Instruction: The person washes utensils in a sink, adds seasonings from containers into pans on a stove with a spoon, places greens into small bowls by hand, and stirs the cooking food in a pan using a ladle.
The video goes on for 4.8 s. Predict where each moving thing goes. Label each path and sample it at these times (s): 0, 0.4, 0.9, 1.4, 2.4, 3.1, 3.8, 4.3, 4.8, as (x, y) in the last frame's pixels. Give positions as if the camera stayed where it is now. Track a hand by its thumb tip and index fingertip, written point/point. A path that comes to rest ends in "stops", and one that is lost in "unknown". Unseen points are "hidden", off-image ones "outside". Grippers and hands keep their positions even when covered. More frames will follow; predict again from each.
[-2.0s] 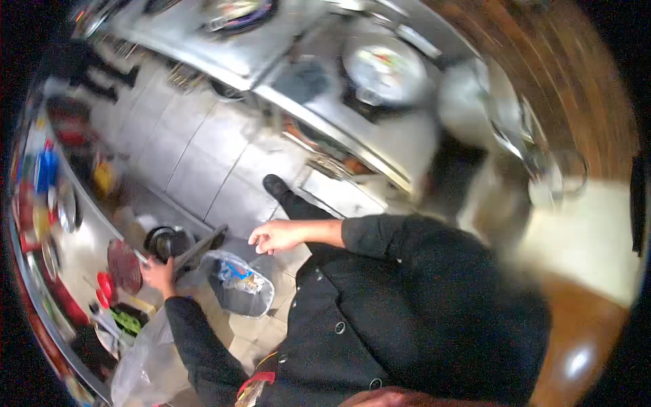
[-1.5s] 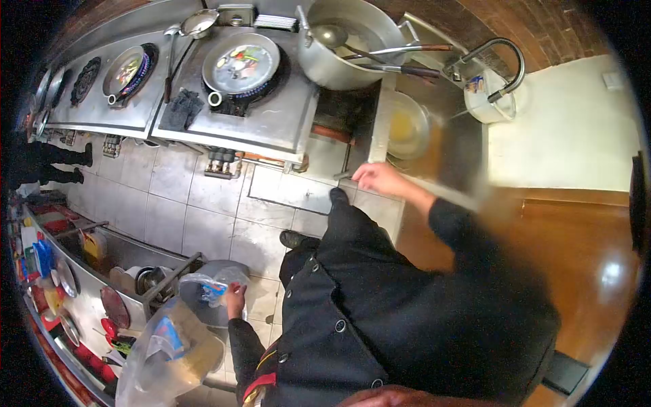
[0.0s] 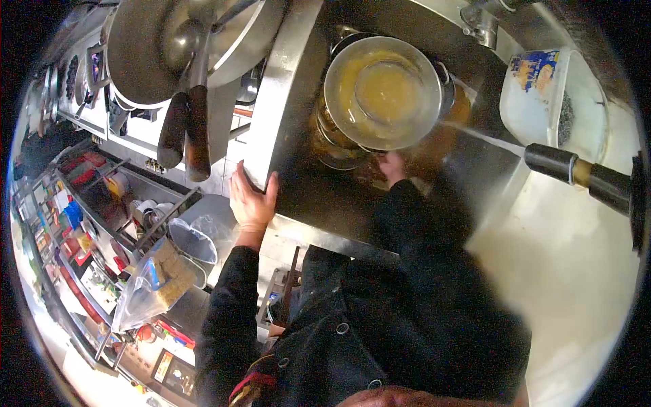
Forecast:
metal wire whisk: hidden hidden (425, 191) (462, 146) (468, 193) (475, 197) (465, 195) (485, 233) (469, 185)
left hand: (273, 175)/(241, 161) (273, 176)/(241, 162) (274, 178)/(241, 166) (489, 131)/(475, 96) (473, 124)/(469, 124) (476, 142)/(481, 135) (387, 90)/(382, 87) (378, 114)/(368, 84) (482, 115)/(488, 132)
right hand: (388, 141)/(385, 140) (417, 140)/(415, 142) (424, 168)/(422, 173) (444, 160)/(449, 145) (449, 207)/(449, 199) (458, 198)/(466, 193) (455, 221)/(470, 189) (478, 238)/(473, 238) (450, 202)/(455, 193)

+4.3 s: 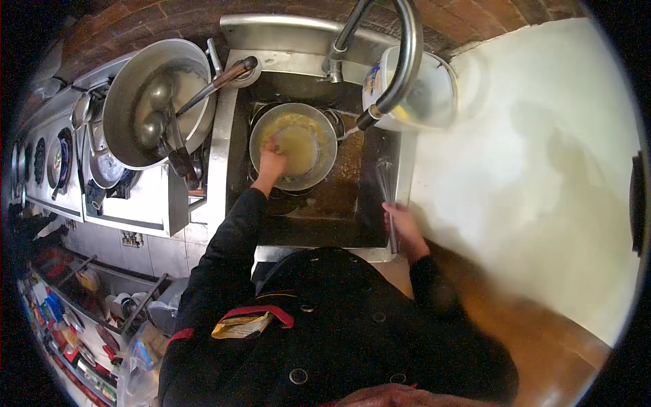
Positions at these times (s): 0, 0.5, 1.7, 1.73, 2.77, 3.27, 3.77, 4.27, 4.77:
metal wire whisk: (389, 198) (356, 171) hidden hidden (263, 253) (203, 343) (176, 393) outside outside
left hand: (286, 153)/(276, 137) (340, 123)/(350, 131) (319, 159)/(318, 142) (314, 161)/(311, 145) (259, 277)/(245, 266) (212, 349)/(201, 344) (177, 393)/(176, 392) outside outside
right hand: (383, 203)/(383, 207) (352, 189)/(354, 183) (315, 149)/(309, 134) (321, 147)/(315, 133) (331, 73)/(314, 67) (268, 208)/(257, 199) (245, 219)/(243, 208) (177, 270)/(182, 264) (137, 320)/(137, 312)

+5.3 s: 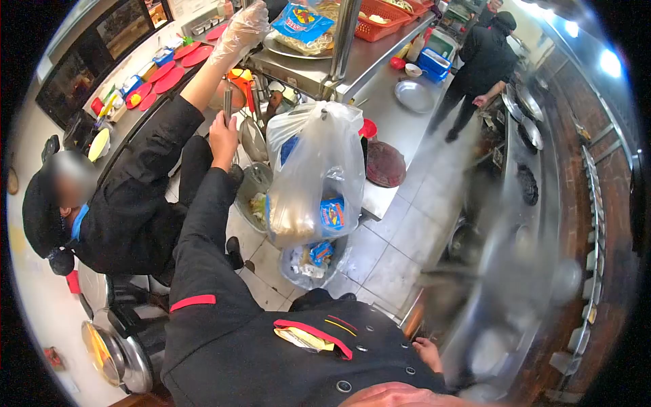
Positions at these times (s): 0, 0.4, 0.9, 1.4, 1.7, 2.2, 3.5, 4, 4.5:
long spoon with wooden handle: hidden hidden hidden hidden hidden hidden (595, 171) (604, 165) (593, 152)
left hand: (235, 118)/(227, 112) (239, 117)/(234, 110) (317, 211)/(311, 204) (375, 250)/(371, 249) (413, 219)/(411, 221) (501, 153)/(498, 151) (489, 126)/(488, 128) (471, 122)/(469, 124) (474, 127)/(471, 128)
right hand: (415, 343)/(418, 339) (420, 337)/(420, 333) (442, 322)/(439, 327) (490, 260)/(489, 255) (489, 275)/(488, 276) (473, 264)/(469, 258) (597, 173)/(598, 176) (604, 165)/(605, 168) (595, 152)/(596, 155)

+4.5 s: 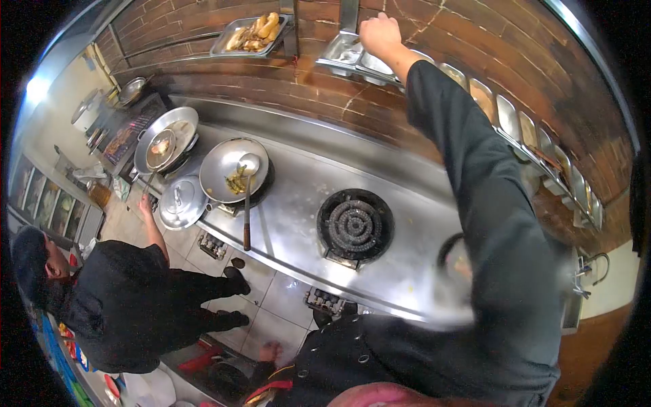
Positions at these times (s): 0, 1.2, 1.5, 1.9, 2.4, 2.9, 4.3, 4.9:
long spoon with wooden handle: (360, 41) (392, 83) (425, 188) (502, 271) (496, 286) (494, 289) (358, 43) (346, 55)
left hand: (278, 344)/(280, 346) (263, 356)/(261, 353) (257, 334)/(262, 335) (266, 323)/(268, 326) (289, 336)/(289, 334) (298, 357)/(295, 354) (277, 350)/(273, 346) (256, 328)/(259, 331)
right hand: (367, 34)/(370, 33) (411, 94)/(399, 87) (452, 211)/(444, 201) (508, 287)/(509, 282) (503, 300)/(503, 295) (501, 302)/(501, 298) (376, 36)/(375, 34) (364, 41)/(372, 42)

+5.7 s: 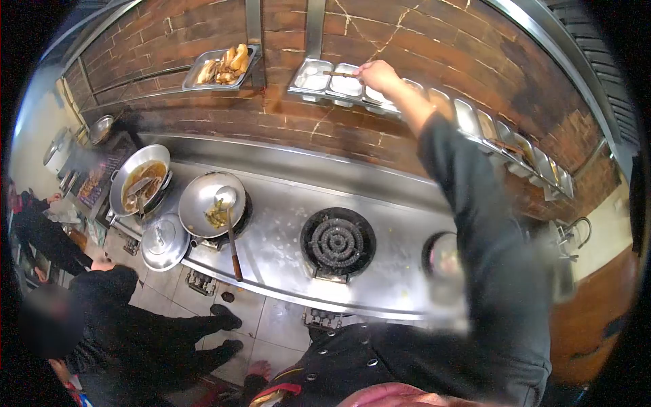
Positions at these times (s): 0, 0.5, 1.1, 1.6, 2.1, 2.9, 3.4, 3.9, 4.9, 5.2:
long spoon with wooden handle: (338, 73) (323, 84) (356, 77) (423, 166) (536, 253) (556, 264) (526, 101) (365, 84) (499, 180) (499, 246)
left hand: (263, 358)/(269, 359) (276, 367)/(275, 366) (277, 365)/(280, 367) (300, 368)/(294, 363) (329, 335)/(330, 337) (329, 351)/(327, 352) (324, 345)/(327, 346) (294, 339)/(296, 340) (317, 356)/(318, 356) (331, 361)/(332, 360)
right hand: (357, 77)/(354, 77) (335, 75)/(339, 74) (361, 79)/(358, 80) (448, 179)/(439, 172) (540, 268)/(540, 263) (559, 269)/(562, 264) (543, 124)/(541, 114) (380, 78)/(381, 77) (516, 199)/(511, 190) (508, 256)/(506, 251)

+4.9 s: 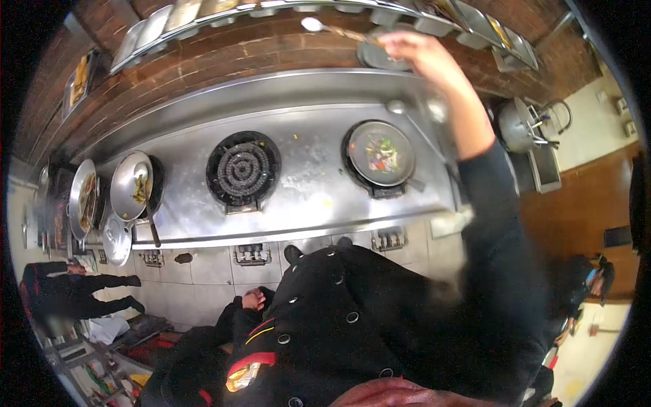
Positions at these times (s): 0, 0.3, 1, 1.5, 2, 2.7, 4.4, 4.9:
long spoon with wooden handle: (344, 33) (418, 128) (416, 153) (441, 148) (526, 145) (536, 84) (146, 41) (146, 41)
left hand: (259, 293)/(262, 292) (270, 296)/(273, 295) (276, 289)/(277, 289) (283, 274)/(283, 274) (277, 273)/(275, 273) (270, 271)/(273, 273) (238, 274)/(242, 275) (238, 278)/(243, 280)
right hand: (390, 51)/(381, 42) (438, 140)/(435, 135) (436, 162)/(433, 158) (456, 164)/(453, 160) (526, 157)/(528, 152) (535, 105)/(536, 102) outside outside

